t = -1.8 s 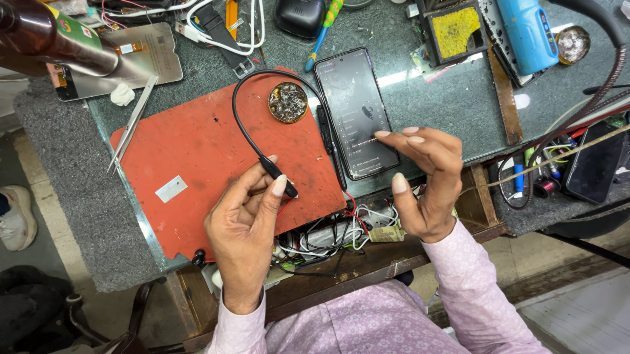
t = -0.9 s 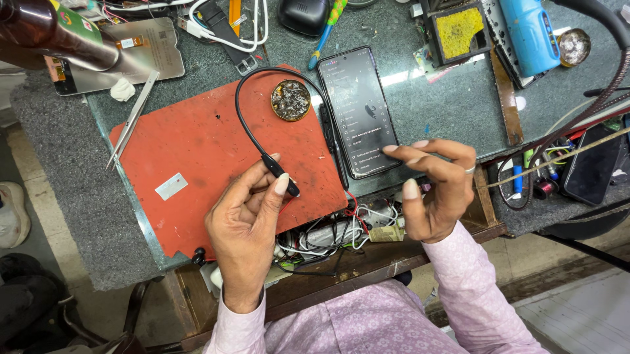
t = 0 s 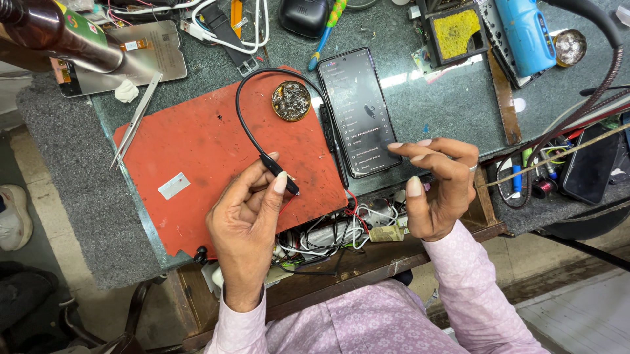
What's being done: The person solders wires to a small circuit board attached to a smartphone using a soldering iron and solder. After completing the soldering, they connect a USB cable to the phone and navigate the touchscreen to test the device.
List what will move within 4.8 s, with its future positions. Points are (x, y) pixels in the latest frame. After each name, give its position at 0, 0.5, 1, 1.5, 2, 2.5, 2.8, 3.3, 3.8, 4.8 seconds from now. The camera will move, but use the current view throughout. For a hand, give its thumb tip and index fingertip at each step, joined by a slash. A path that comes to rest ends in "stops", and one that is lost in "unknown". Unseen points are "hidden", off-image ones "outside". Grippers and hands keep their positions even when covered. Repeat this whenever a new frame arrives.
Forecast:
right hand: (412, 174)/(419, 162) (412, 173)/(419, 161) (411, 175)/(412, 163) (409, 175)/(410, 162) (402, 176)/(405, 165) (399, 176)/(403, 166) (402, 175)/(406, 165) (409, 178)/(413, 168) (407, 171)/(412, 157) (413, 182)/(424, 159)

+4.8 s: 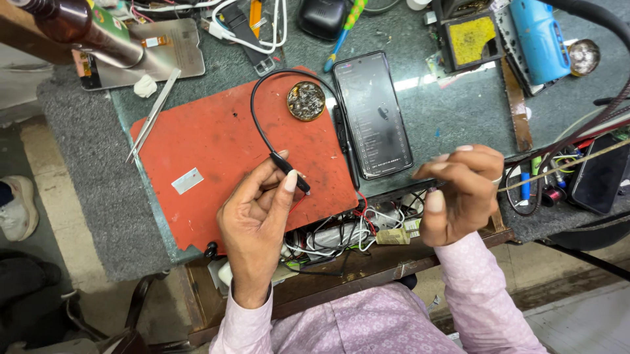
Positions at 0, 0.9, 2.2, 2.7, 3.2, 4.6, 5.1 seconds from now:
right hand: (425, 182)/(437, 160) (426, 159)/(428, 143) (429, 159)/(428, 145) (430, 160)/(429, 146) (424, 182)/(425, 174) (416, 176)/(426, 156) (416, 176)/(423, 152)

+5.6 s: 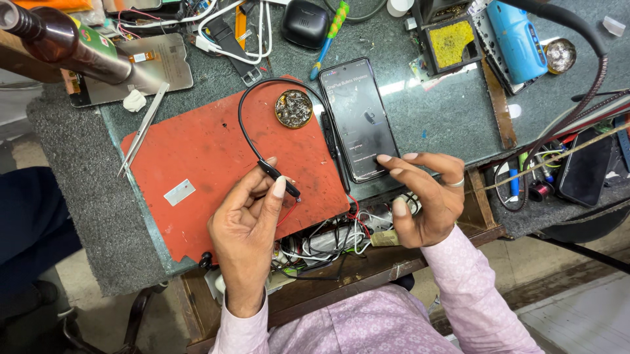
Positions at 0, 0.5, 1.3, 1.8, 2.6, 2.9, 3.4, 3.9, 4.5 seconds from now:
right hand: (395, 191)/(397, 170) (402, 179)/(405, 160) (405, 169)/(403, 150) (405, 181)/(406, 156) (385, 124)/(382, 95) (389, 119)/(382, 90) (357, 123)/(350, 92) (383, 154)/(368, 131) (435, 172)/(425, 150)

